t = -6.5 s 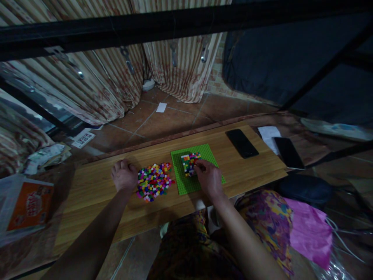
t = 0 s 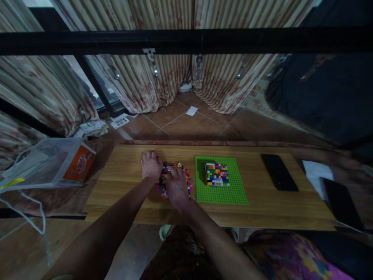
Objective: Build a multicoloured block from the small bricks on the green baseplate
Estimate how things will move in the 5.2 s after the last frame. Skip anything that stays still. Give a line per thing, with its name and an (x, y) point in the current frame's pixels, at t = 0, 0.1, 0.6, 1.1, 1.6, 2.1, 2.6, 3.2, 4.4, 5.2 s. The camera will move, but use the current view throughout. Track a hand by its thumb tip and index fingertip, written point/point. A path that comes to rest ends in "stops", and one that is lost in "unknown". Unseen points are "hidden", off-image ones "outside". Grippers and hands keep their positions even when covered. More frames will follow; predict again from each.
right hand: (166, 179)/(163, 178) (168, 180)/(165, 179) (226, 186)/(223, 183) (231, 181)/(227, 178) (226, 178)/(223, 176) (226, 179)/(222, 177) (196, 194)/(192, 193) (160, 186)/(158, 185) (186, 185)/(188, 188) (189, 182)/(186, 186)

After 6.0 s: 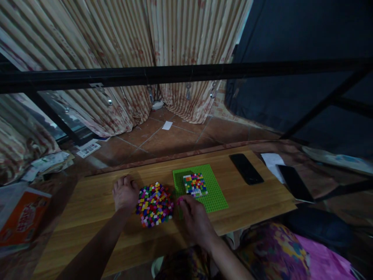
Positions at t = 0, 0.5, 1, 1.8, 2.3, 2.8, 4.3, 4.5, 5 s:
small pink brick: (180, 201) (207, 192) (197, 189) (199, 185) hidden hidden hidden hidden hidden
right hand: (181, 201)/(175, 207) (209, 191)/(207, 194) (200, 193)/(196, 195) (204, 186)/(203, 183) (197, 185)/(202, 180) (199, 194)/(200, 188) (205, 186)/(201, 184) (205, 187)/(201, 184) (204, 187)/(204, 187)

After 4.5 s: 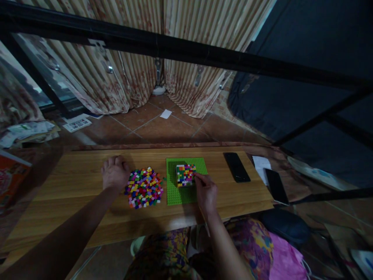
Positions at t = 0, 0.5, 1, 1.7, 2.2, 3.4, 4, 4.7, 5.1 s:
right hand: (197, 178)/(193, 175) (196, 178)/(196, 178) (198, 178)/(198, 175) (197, 176)/(199, 172) (184, 194)/(180, 192) (161, 206)/(157, 205) (161, 209)/(156, 207) (162, 203)/(157, 203) (205, 183)/(202, 180)

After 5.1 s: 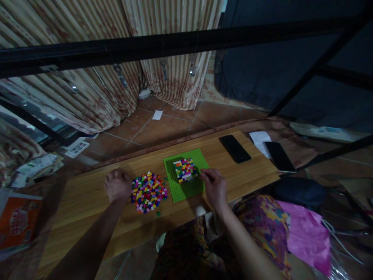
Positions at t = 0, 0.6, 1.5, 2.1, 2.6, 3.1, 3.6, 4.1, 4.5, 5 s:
small green brick: (158, 213) (158, 213) (158, 213) (158, 213) (168, 205) (178, 196) (195, 172) stops
right hand: (203, 173)/(199, 171) (194, 168)/(195, 165) (194, 165)/(194, 167) (197, 170)/(196, 169) (159, 218)/(159, 217) (179, 197)/(177, 195) (197, 172)/(194, 170) (194, 172)/(193, 171) (195, 170)/(194, 170) (194, 170)/(195, 167)

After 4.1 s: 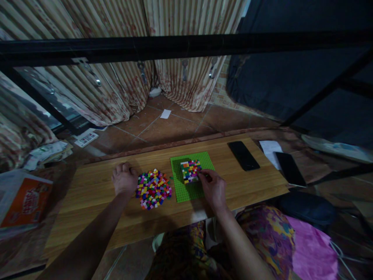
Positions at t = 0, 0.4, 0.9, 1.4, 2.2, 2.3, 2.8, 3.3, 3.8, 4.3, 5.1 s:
small green brick: (171, 177) (171, 177) (171, 177) (171, 177) (190, 175) (192, 175) (204, 174) (201, 174) (204, 173) (203, 172) hidden
right hand: (201, 174)/(200, 173) (203, 173)/(201, 172) (202, 172)/(202, 169) (199, 178)/(197, 175) (173, 181)/(166, 181) (173, 182)/(166, 180) (204, 175)/(204, 173) (200, 174)/(202, 172) (204, 171)/(202, 175) (203, 171)/(202, 174) (171, 202)/(166, 202)

